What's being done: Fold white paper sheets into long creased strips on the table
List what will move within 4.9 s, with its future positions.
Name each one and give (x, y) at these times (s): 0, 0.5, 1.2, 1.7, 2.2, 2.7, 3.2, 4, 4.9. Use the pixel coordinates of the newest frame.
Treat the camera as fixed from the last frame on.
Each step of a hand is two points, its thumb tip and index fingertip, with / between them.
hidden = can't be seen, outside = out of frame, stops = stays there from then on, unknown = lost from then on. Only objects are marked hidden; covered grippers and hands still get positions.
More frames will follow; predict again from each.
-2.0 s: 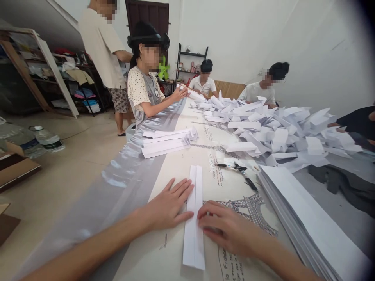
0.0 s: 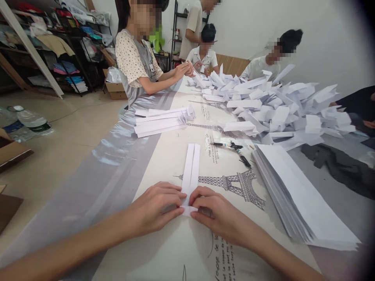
left hand: (183, 210)/(182, 213) (183, 209)/(177, 216) (180, 208)/(175, 212) (182, 208)/(191, 200) (182, 208)/(191, 200) (187, 208)/(189, 201) (184, 205)/(190, 201) (185, 211)/(191, 194) (186, 215)/(178, 203)
right hand: (193, 213)/(196, 223) (197, 210)/(203, 220) (200, 210)/(203, 217) (198, 213)/(190, 218) (201, 229)/(191, 218) (200, 222)/(192, 223) (201, 222)/(191, 221) (198, 229)/(188, 218) (191, 214)/(200, 221)

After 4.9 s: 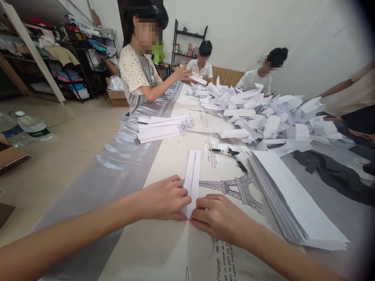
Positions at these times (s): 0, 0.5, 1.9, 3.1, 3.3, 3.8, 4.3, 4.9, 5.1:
narrow folded white paper strip: (192, 183) (194, 180) (195, 183) (207, 178) (209, 177) (209, 188) (211, 188) (205, 185) (200, 182)
left hand: (187, 218)/(180, 206) (182, 209)/(184, 205) (182, 216)/(182, 214) (187, 190)/(185, 186) (187, 188)/(182, 185) (182, 189)/(181, 179) (182, 183)/(169, 195) (176, 177)/(162, 190) (171, 169)/(164, 182)
right hand: (192, 216)/(201, 223) (196, 219)/(196, 220) (198, 207)/(191, 208) (206, 186)/(195, 182) (204, 186)/(194, 182) (198, 196)/(188, 183) (197, 196)/(189, 181) (200, 193)/(193, 174) (201, 191)/(196, 171)

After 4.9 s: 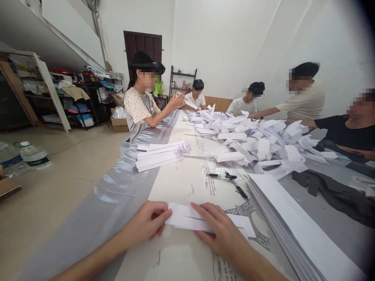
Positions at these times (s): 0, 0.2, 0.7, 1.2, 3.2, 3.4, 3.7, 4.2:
narrow folded white paper strip: (203, 219) (198, 215) (189, 211) (187, 203) (156, 162) (160, 162) (163, 157) (175, 159)
left hand: (174, 209)/(160, 225) (169, 201)/(162, 216) (159, 194)/(156, 206) (147, 182)/(154, 189) (149, 170)/(152, 171) (156, 179)/(156, 172) (163, 171)/(162, 164) (185, 214)/(184, 212)
right hand: (201, 227)/(192, 205) (202, 224)/(195, 201) (205, 219)/(199, 213) (215, 213)/(206, 210) unknown

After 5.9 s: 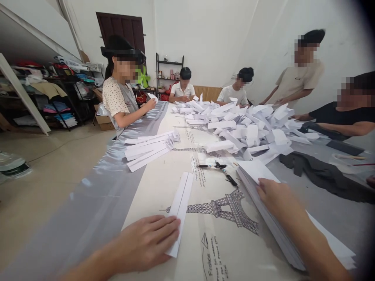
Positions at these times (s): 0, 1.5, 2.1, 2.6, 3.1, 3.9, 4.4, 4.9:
narrow folded white paper strip: (179, 212) (166, 200) (163, 193) (163, 193) (178, 199) (175, 204) stops
wide white paper sheet: (281, 199) (200, 212) (192, 213) (191, 211) (190, 214) (187, 216) stops
left hand: (175, 257)/(180, 234) (170, 235)/(175, 219) (161, 214)/(169, 204) (168, 226)/(171, 223) (181, 246)/(185, 247) (176, 250)/(190, 237) stops
right hand: (260, 187)/(259, 190) (209, 217)/(197, 210) (195, 234)/(184, 214) (192, 235)/(182, 215) (195, 221)/(183, 210) (194, 230)/(178, 217) (193, 220)/(176, 218) (193, 221)/(175, 218)

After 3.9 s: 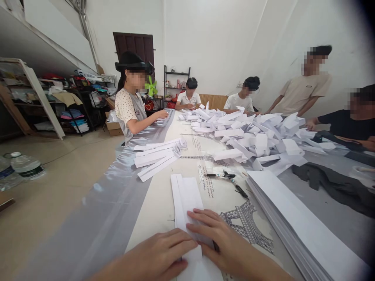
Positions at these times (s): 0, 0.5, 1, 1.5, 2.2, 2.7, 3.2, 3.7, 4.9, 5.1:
narrow folded white paper strip: (183, 213) (182, 214) (182, 214) (182, 214) (182, 214) (182, 214) (182, 214) (182, 214) (197, 212) (193, 217)
left hand: (186, 264)/(201, 250) (186, 263)/(200, 250) (185, 265)/(199, 250) (184, 262)/(198, 247) (185, 262)/(198, 247) (185, 263)/(197, 247) (185, 262)/(198, 248) (185, 262)/(197, 247) (183, 259)/(184, 213) (180, 243)/(182, 209)
right hand: (204, 243)/(187, 228) (203, 232)/(185, 228) (203, 233)/(185, 228) (199, 235)/(186, 228) (199, 235)/(186, 228) (199, 236)/(186, 229) (199, 236)/(186, 228) (200, 235)/(186, 228) (202, 238)/(197, 218) (201, 243)/(191, 221)

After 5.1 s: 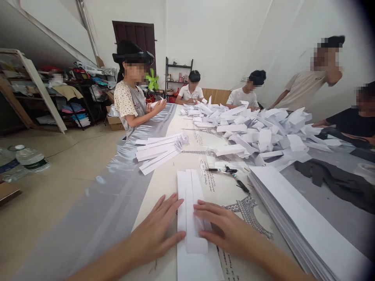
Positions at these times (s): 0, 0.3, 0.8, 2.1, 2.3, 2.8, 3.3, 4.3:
narrow folded white paper strip: (194, 209) (189, 210) (184, 216) (208, 203) stops
wide white paper sheet: (195, 221) (191, 220) (177, 224) (192, 225) (195, 231) (196, 236) (196, 236) (188, 240)
left hand: (181, 234)/(184, 201) (178, 214)/(181, 192) (176, 202)/(174, 191) (190, 222)/(189, 209) (185, 209)/(190, 207) (181, 207)/(190, 199) (182, 204)/(190, 207) (166, 197)/(176, 192)
right hand: (202, 234)/(192, 213) (201, 231)/(192, 229) (194, 227)/(182, 205) (200, 202)/(193, 207) (200, 209)/(191, 211) (198, 209)/(194, 211) (197, 208)/(194, 211) (191, 234)/(179, 225)

